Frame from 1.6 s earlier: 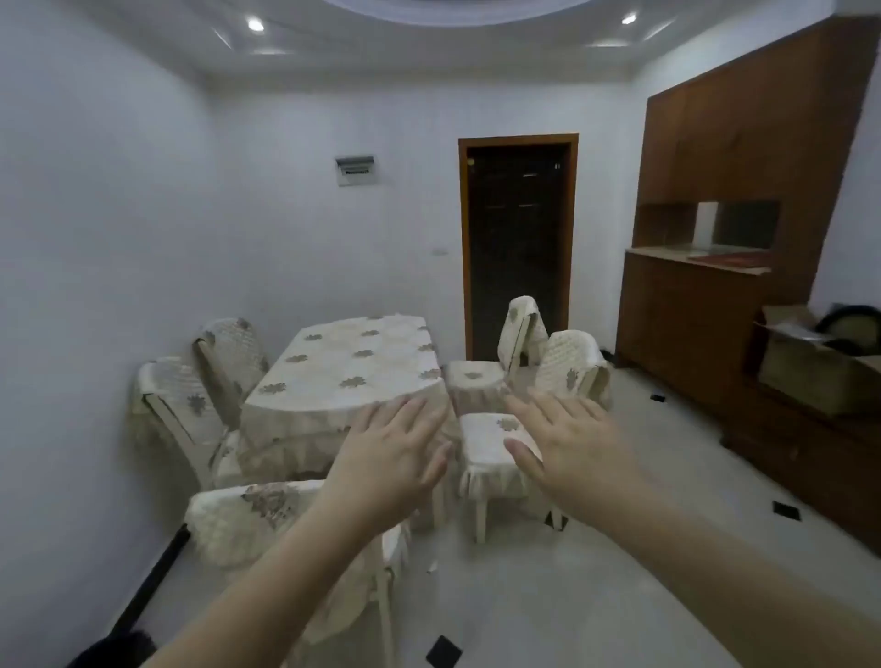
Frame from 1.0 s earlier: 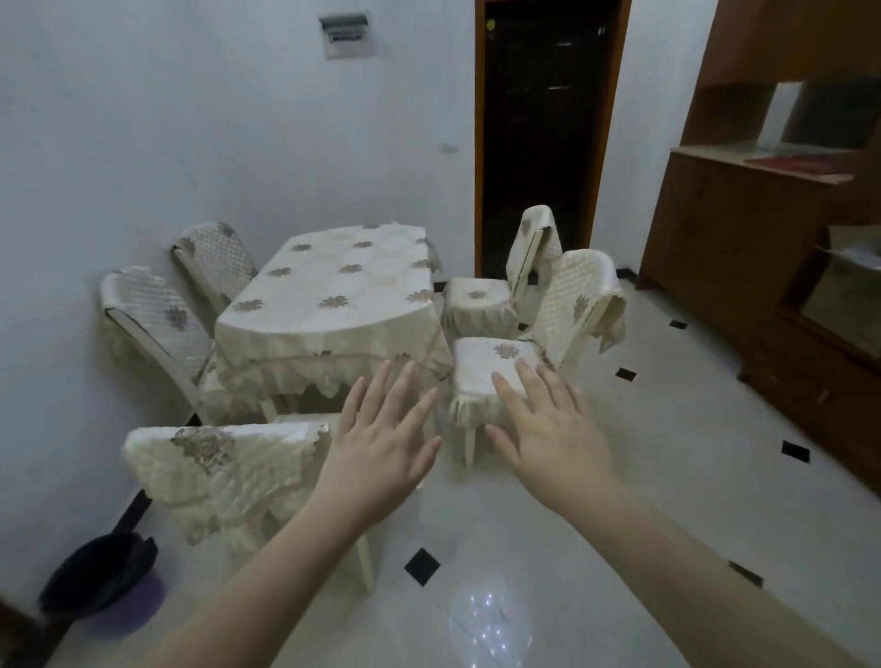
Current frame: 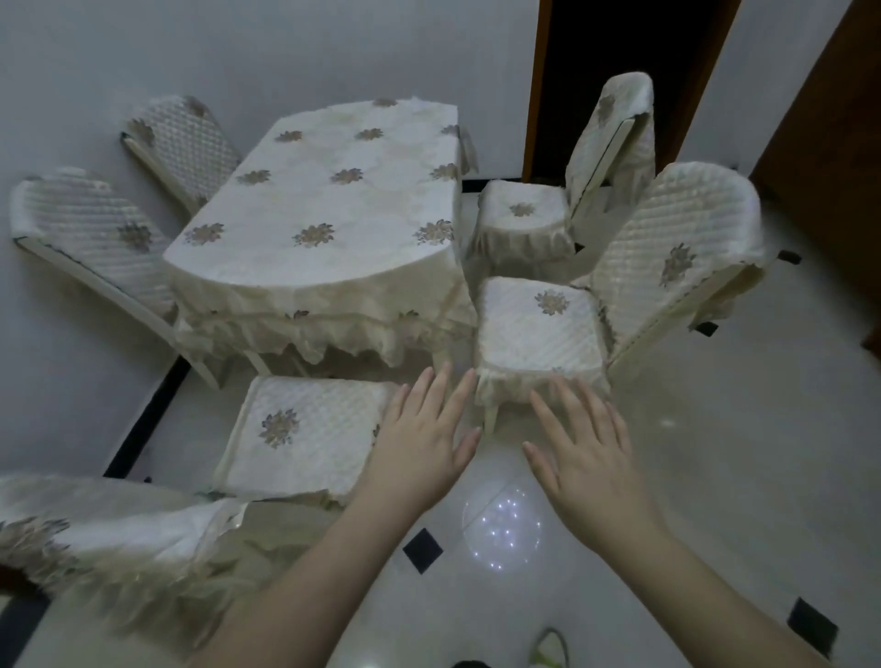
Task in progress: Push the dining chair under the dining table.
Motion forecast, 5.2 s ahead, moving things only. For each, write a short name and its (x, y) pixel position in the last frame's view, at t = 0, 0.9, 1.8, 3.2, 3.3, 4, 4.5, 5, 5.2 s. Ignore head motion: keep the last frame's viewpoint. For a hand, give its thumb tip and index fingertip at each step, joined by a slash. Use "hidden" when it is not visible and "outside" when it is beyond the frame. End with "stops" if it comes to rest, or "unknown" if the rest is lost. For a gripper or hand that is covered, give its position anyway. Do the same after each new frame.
small white paper scrap: hidden hidden hidden hidden hidden (406, 351) (436, 276) hidden hidden
left hand: (477, 425)/(466, 368) (405, 357)/(396, 330) (431, 428)/(427, 410) (445, 438)/(436, 433) (442, 435)/(434, 431) (410, 329)/(403, 319) (446, 251)/(446, 240) (582, 238)/(594, 229) (658, 251)/(679, 241)
right hand: (531, 443)/(539, 402) (446, 325)/(452, 312) (442, 403)/(442, 387) (451, 423)/(450, 409) (448, 419)/(448, 406) (440, 312)/(440, 294) (493, 267)/(503, 252) (647, 272)/(662, 256) (748, 269)/(759, 255)

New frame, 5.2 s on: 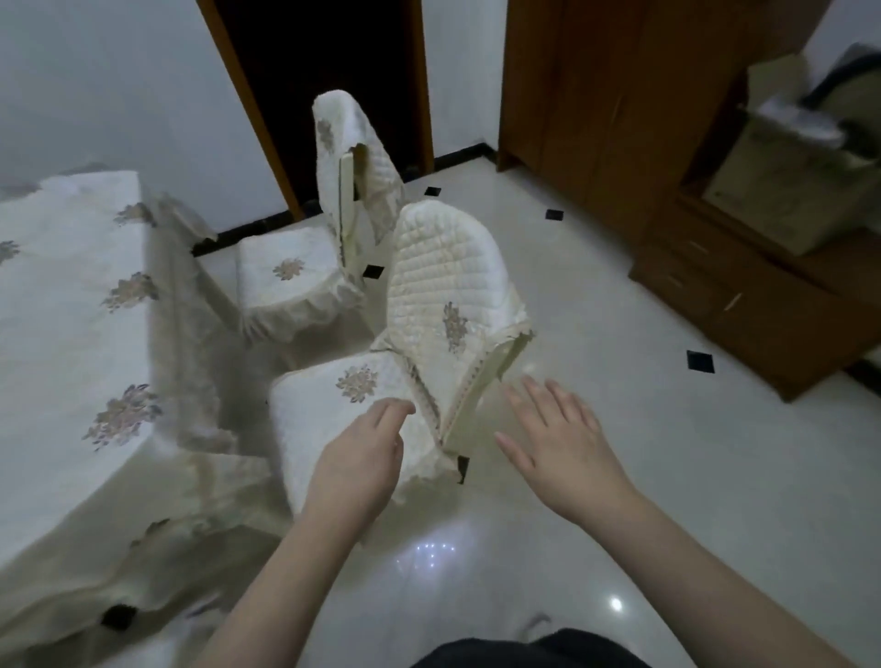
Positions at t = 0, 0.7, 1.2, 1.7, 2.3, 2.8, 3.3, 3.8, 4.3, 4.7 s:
left hand: (389, 434)/(409, 406) (550, 270)/(542, 279) (569, 221)/(581, 204) (593, 147)/(595, 137) (471, 105)/(466, 105) (448, 71)/(442, 74) (422, 52)/(415, 50) (356, 52)/(347, 47) (317, 41)/(299, 26) (283, 40)/(263, 30)
right hand: (502, 432)/(509, 382) (599, 287)/(604, 255) (640, 185)/(640, 171) (646, 117)/(633, 113) (506, 90)/(495, 83) (473, 59)/(463, 55) (440, 36)/(428, 33) (369, 34)/(359, 34) (328, 22)/(317, 22) (289, 21)/(276, 22)

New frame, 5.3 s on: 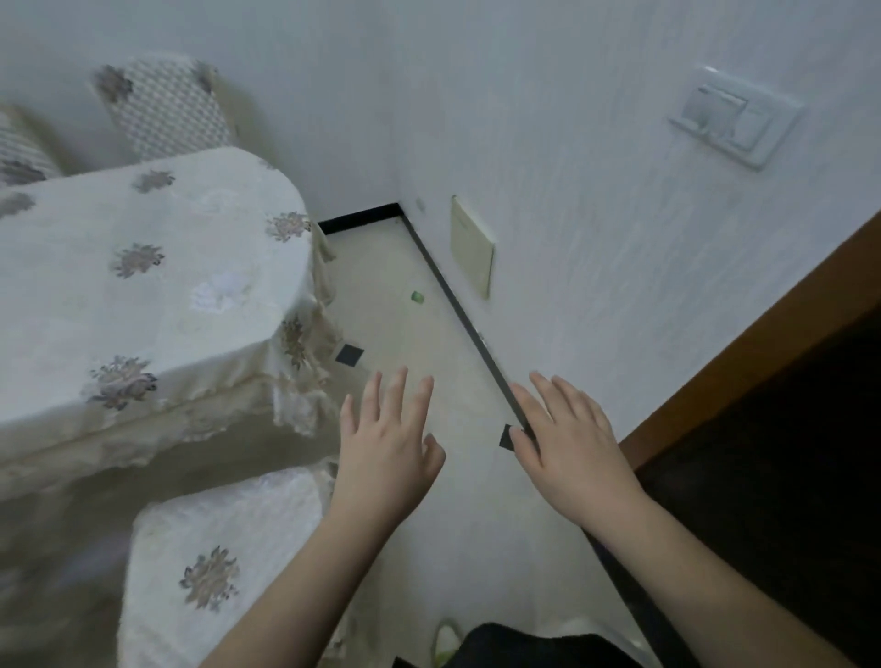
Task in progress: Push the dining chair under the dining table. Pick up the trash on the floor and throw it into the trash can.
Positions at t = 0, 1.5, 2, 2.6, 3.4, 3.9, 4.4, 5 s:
crumpled white tissue: (220, 292) (220, 292) (220, 292) (213, 298) (273, 219) (347, 184) (390, 158) (391, 146)
left hand: (423, 446)/(421, 383) (230, 271)/(211, 243) (215, 273)/(185, 259) (201, 299)/(170, 286) (235, 243)/(226, 221) (310, 192)/(311, 176) (357, 167)/(358, 151) (354, 140)/(356, 126)
right hand: (516, 424)/(517, 378) (264, 233)/(252, 214) (225, 258)/(200, 248) (242, 293)/(227, 298) (270, 232)/(263, 211) (348, 181)/(340, 181) (374, 150)/(387, 166) (387, 140)/(384, 142)

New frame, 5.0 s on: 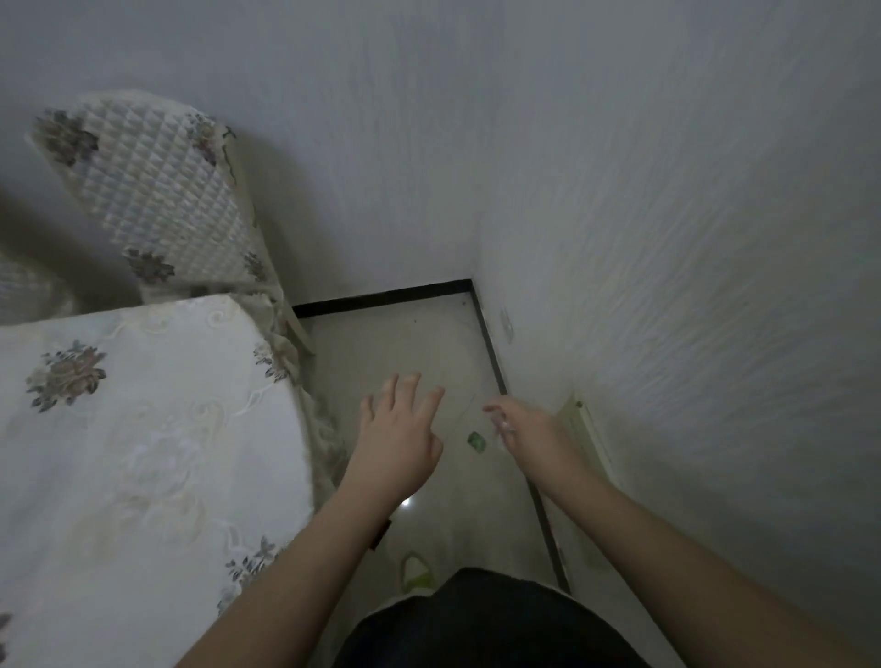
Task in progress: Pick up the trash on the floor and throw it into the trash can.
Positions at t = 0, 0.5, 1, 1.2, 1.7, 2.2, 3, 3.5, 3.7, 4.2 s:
small white paper scrap: hidden hidden hidden hidden hidden hidden hidden (450, 396) (431, 377) (330, 380)
crumpled white tissue: (501, 424) (491, 393) (484, 373) (482, 386) (479, 420) (478, 425) (478, 433) (480, 395) (476, 366) (411, 349)
left hand: (425, 431)/(436, 383) (453, 372)/(461, 337) (438, 372)/(440, 332) (439, 381)/(440, 352) (441, 422)/(446, 402) (435, 443)/(441, 421) (447, 446)/(450, 436) (459, 392)/(453, 392) (441, 375)/(436, 370) (331, 356)/(335, 365)
right hand: (496, 419)/(487, 411) (495, 370)/(511, 388) (489, 380)/(484, 372) (483, 391)/(477, 380) (480, 421)/(476, 415) (469, 432)/(468, 422) (476, 432)/(478, 429) (476, 390)/(483, 389) (463, 365)/(480, 366) (397, 336)/(410, 347)

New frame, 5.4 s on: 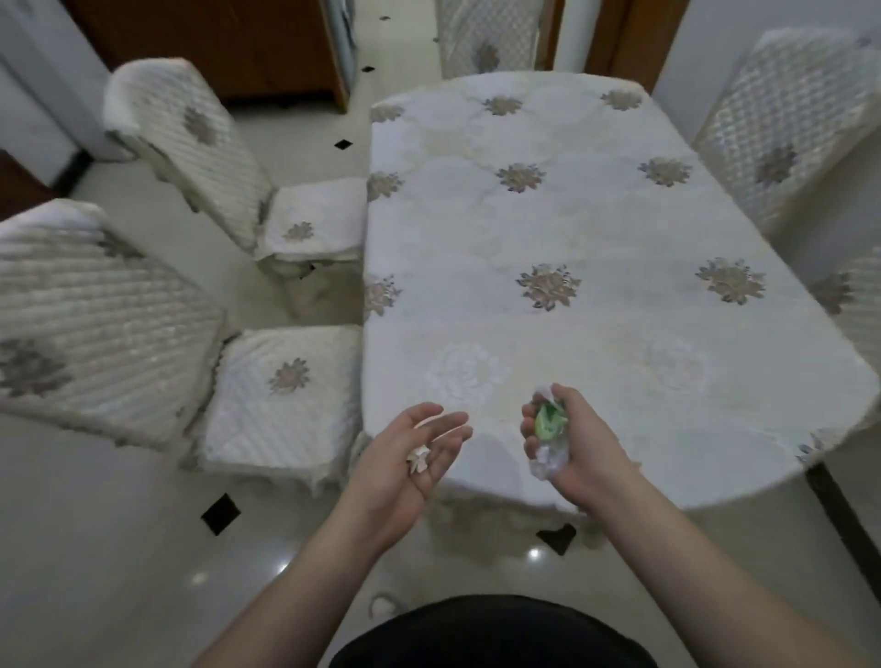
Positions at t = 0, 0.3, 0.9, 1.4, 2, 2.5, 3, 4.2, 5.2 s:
small white paper scrap: (417, 459) (203, 435) outside outside outside outside outside outside (21, 10)
crumpled white tissue: (548, 456) (340, 409) (146, 422) outside outside outside outside outside (62, 20)
green wrapper: (549, 420) (341, 384) (139, 398) outside outside outside outside outside (74, 18)
left hand: (442, 429)/(440, 413) (213, 400)/(217, 389) outside outside outside outside outside outside (32, 1)/(34, 3)
right hand: (544, 389)/(536, 401) (330, 355)/(317, 367) (115, 371)/(98, 386) outside outside outside outside outside outside/(63, 1)

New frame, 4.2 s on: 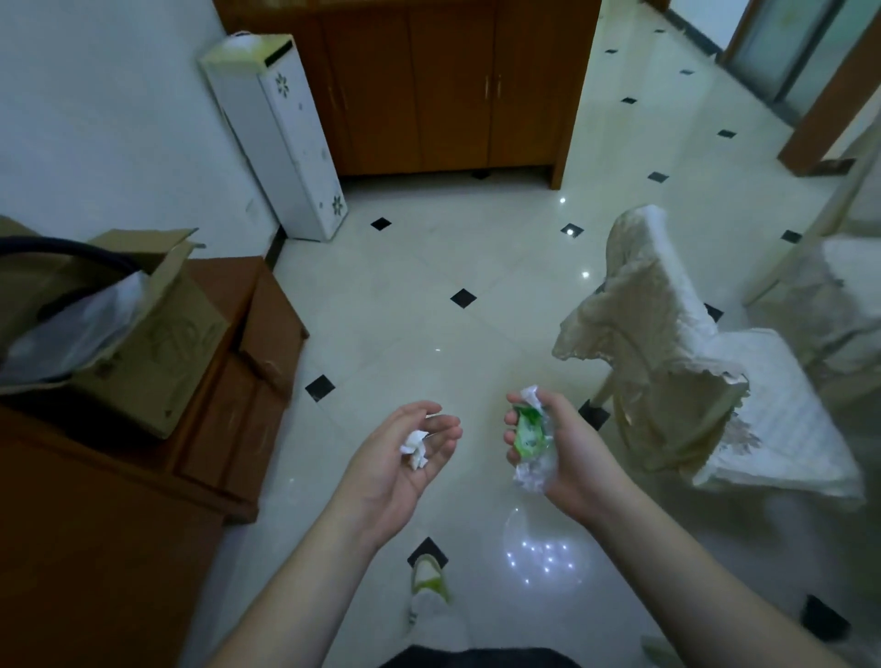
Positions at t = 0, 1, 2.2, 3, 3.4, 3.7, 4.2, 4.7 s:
small white paper scrap: (414, 448) (496, 156) (591, 55) (689, 6) outside outside outside outside
crumpled white tissue: (533, 470) (562, 174) (634, 80) (713, 33) (755, 6) (801, 9) (874, 7) outside
green wrapper: (529, 432) (564, 156) (644, 69) (722, 23) outside (812, 0) outside outside
left hand: (430, 411)/(437, 412) (510, 141)/(513, 144) (606, 45)/(607, 51) outside/(706, 1) outside outside outside outside
right hand: (523, 394)/(502, 400) (565, 134)/(552, 140) (652, 58)/(644, 57) (731, 13)/(722, 14) outside outside outside outside

